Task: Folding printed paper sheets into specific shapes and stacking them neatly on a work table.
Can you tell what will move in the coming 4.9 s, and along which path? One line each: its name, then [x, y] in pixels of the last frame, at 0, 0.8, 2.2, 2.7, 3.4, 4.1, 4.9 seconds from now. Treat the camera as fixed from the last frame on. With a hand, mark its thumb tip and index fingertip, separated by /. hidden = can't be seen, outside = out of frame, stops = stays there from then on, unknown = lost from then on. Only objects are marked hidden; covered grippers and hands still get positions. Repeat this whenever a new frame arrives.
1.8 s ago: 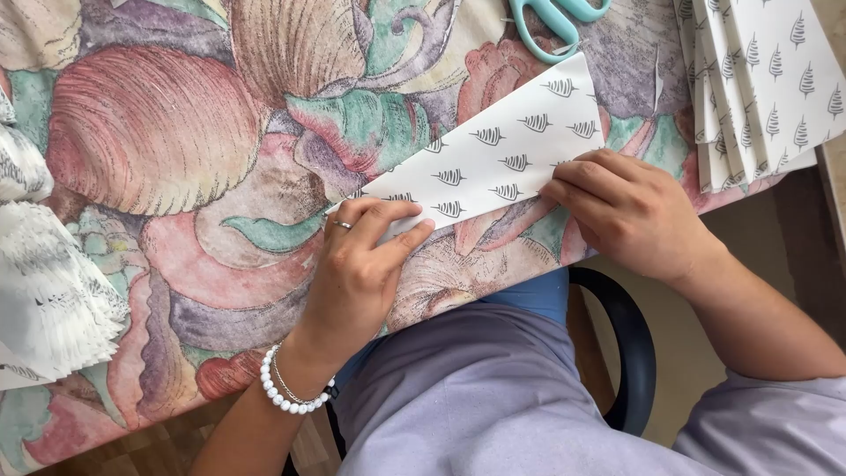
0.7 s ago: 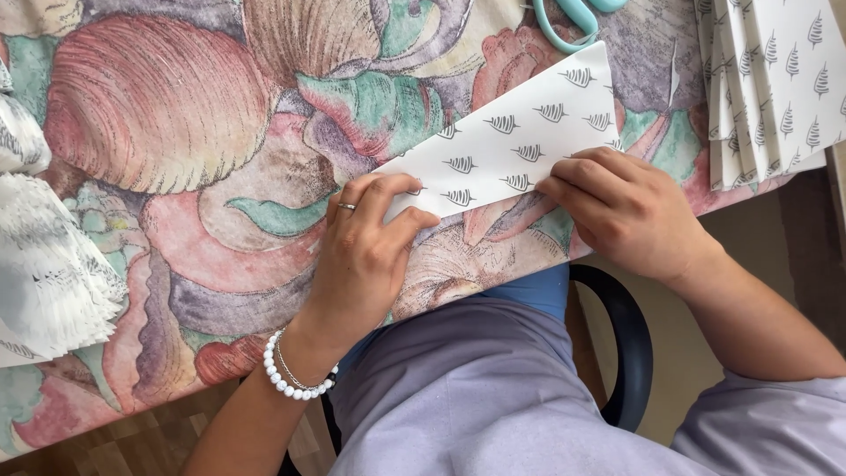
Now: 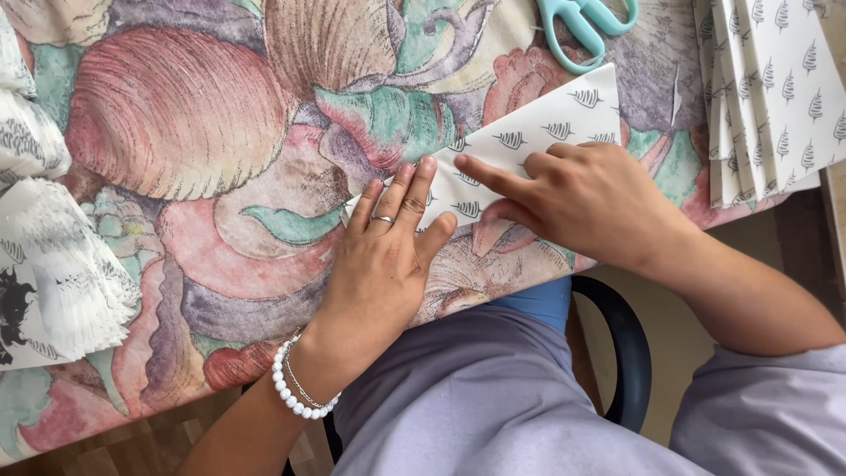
folded white fern-print paper: [509, 152] [510, 158] [553, 198] [538, 193] [517, 204] [553, 181] [533, 158]
left hand: [448, 233]/[450, 180] [405, 244]/[472, 209] [443, 225]/[445, 196] [407, 175]/[411, 176] [403, 237]/[376, 236] [394, 205]/[401, 200] [387, 199]/[398, 185]
right hand: [494, 215]/[461, 158] [610, 94]/[619, 69] [624, 170]/[631, 121] [622, 179]/outside [605, 162]/[589, 173] [722, 191]/outside [676, 108]/[673, 39]

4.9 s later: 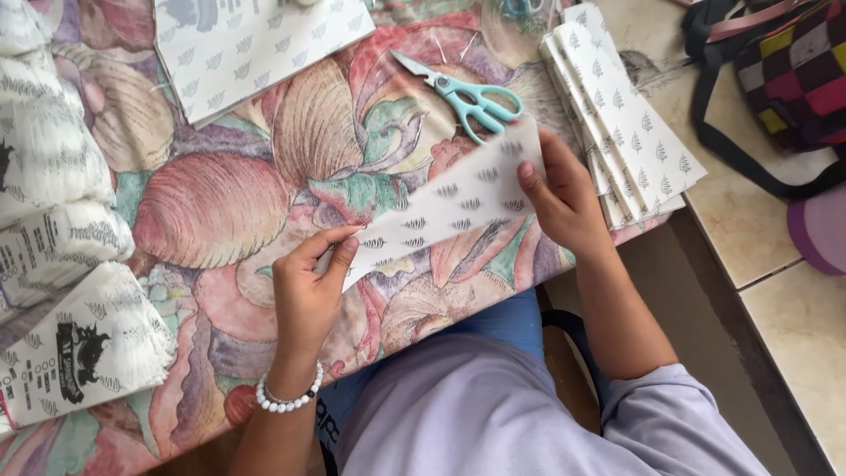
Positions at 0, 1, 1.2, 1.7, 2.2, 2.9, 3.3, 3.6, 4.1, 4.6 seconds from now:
folded white fern-print paper: [449, 205] [461, 172] [469, 188] [572, 132] [639, 121] stops
bunch of white printed paper sheets: [258, 40] [258, 40] [258, 40] [258, 40] [258, 40] [258, 40] [236, 2] [230, 8] [226, 16] [225, 19]
left hand: [351, 241]/[358, 232] [424, 135]/[438, 126] [414, 141]/[421, 134] [335, 96]/[340, 107] [248, 96]/[209, 68] [213, 88]/[150, 79] [213, 76]/[211, 80] [200, 62]/[188, 55] [202, 70]/[147, 40] [208, 77]/[198, 69]
right hand: [522, 163]/[513, 125] [458, 153]/[463, 137] [467, 151]/[478, 155] [598, 90]/[591, 89] [423, 50]/[416, 15] [246, 56]/[251, 49] [234, 54]/[224, 45] [235, 60]/[235, 54] [227, 30]/[234, 37] [229, 36]/outside

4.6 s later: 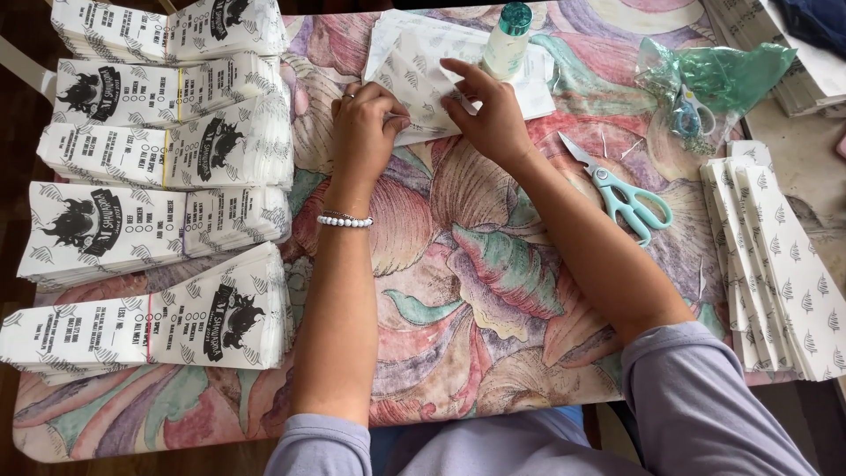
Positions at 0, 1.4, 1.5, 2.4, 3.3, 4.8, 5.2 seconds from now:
bunch of white printed paper sheets: [436, 79] [403, 118] [398, 122] [550, 285] [580, 287] [566, 291] [572, 310]
left hand: [407, 122]/[403, 114] [342, 103]/[330, 101] [330, 119]/[323, 98] [462, 259]/[423, 291] [482, 299]/[480, 290] [466, 301]/[469, 289] [459, 302]/[458, 295]
right hand: [446, 99]/[443, 63] [484, 64]/outside [515, 90]/outside [655, 298]/[696, 219] [629, 306]/[726, 276] [605, 314]/[637, 291] [675, 329]/[756, 284]

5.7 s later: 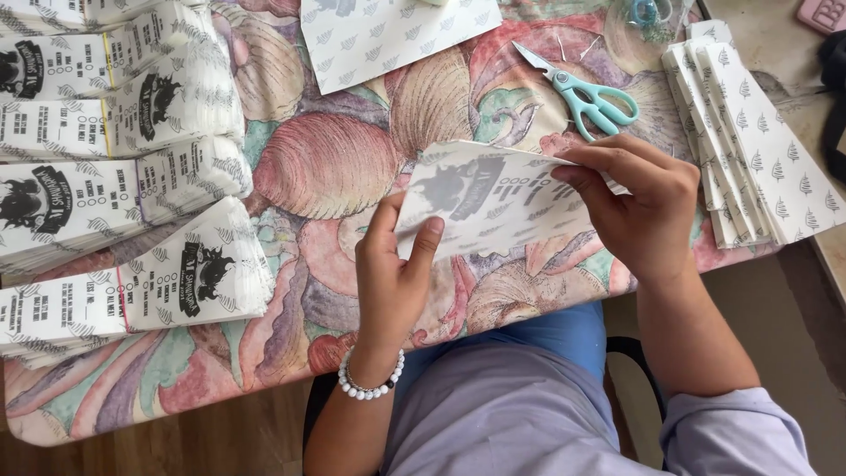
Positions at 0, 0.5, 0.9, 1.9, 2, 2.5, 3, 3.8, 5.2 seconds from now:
bunch of white printed paper sheets: [509, 198] [504, 196] [504, 203] [502, 255] [501, 255] [494, 257] [493, 259] [508, 256] [500, 253]
left hand: [437, 219]/[425, 201] [421, 220]/[415, 216] [424, 236]/[422, 232] [409, 195]/[414, 203] [407, 196]/[412, 206] [411, 199]/[419, 202] [377, 204]/[390, 197] [429, 232]/[440, 191] [441, 236]/[458, 189]
right hand: [553, 166]/[562, 160] [557, 186]/[566, 164] [558, 164]/[565, 155] [485, 188]/[484, 188] [490, 188]/[489, 187] [492, 194]/[468, 198] [489, 197]/[466, 201] [577, 167]/[528, 173] [555, 184]/[499, 182]

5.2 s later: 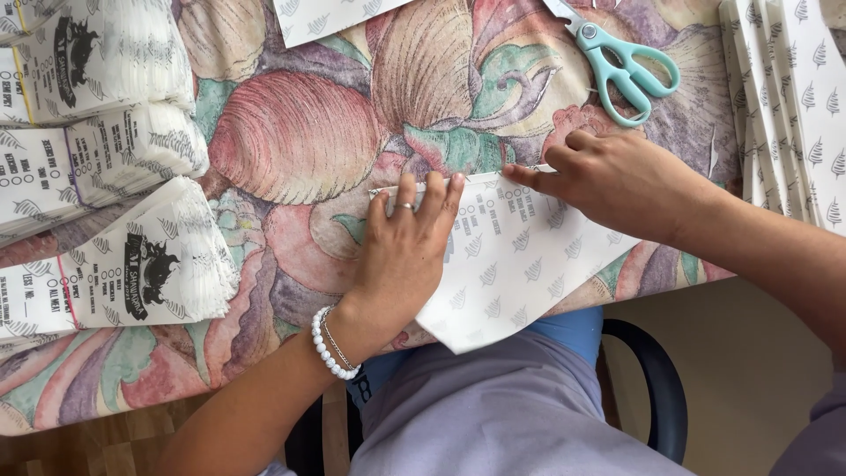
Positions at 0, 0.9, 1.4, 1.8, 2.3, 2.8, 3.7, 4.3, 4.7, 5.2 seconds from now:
bunch of white printed paper sheets: [502, 251] [516, 253] [502, 254] [501, 265] [495, 267] [513, 258] [526, 245] [467, 127] [500, 200] [517, 234]
left hand: [435, 228]/[458, 175] [441, 223]/[465, 173] [424, 224]/[449, 180] [430, 226]/[458, 185] [431, 233]/[447, 191] [418, 235]/[438, 197] [527, 192]/[522, 174] [388, 195]/[391, 175] [379, 353]/[328, 209] [399, 221]/[405, 205]
right hand: [575, 171]/[507, 166] [609, 152]/[584, 130] [580, 179]/[567, 175] [492, 194]/[489, 194] [544, 188]/[533, 191] [621, 180]/[614, 176] [629, 156]/[613, 148] [535, 156]/[532, 130] [603, 156]/[620, 133] [484, 181]/[476, 166]

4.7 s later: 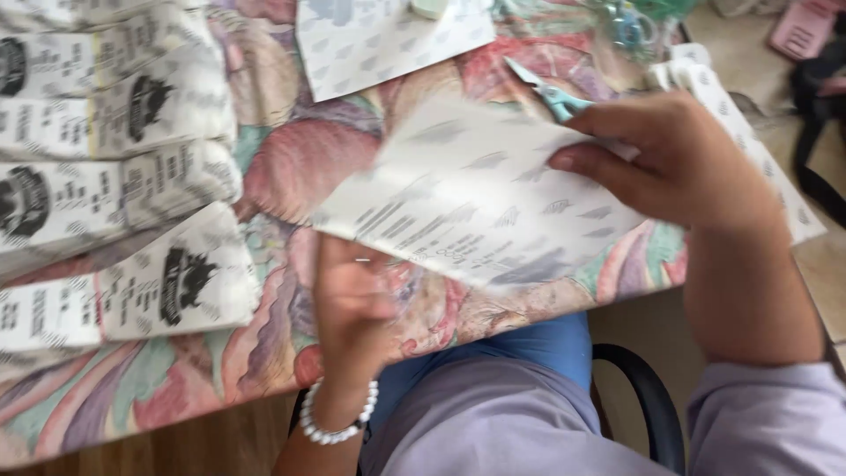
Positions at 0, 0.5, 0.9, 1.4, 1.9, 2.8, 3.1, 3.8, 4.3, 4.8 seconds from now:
bunch of white printed paper sheets: [489, 198] [502, 249] [477, 246] [521, 248] [518, 260] stops
left hand: [406, 298]/[358, 206] [403, 237]/[408, 225] [396, 237]/[399, 230] [421, 293]/[432, 283] [427, 309]/[433, 300] [431, 304]/[439, 302] [436, 304]/[444, 302] [432, 302]/[444, 306] [433, 311]/[443, 301] [411, 315]/[437, 306]
right hand: [560, 160]/[569, 145] [472, 207]/[465, 197] [471, 222]/[476, 201] [462, 322]/[459, 311] [469, 317]/[464, 315] [487, 291]/[487, 297] [502, 288]/[500, 294] [527, 294]/[515, 285] [555, 288]/[537, 282] [556, 293]/[517, 283]

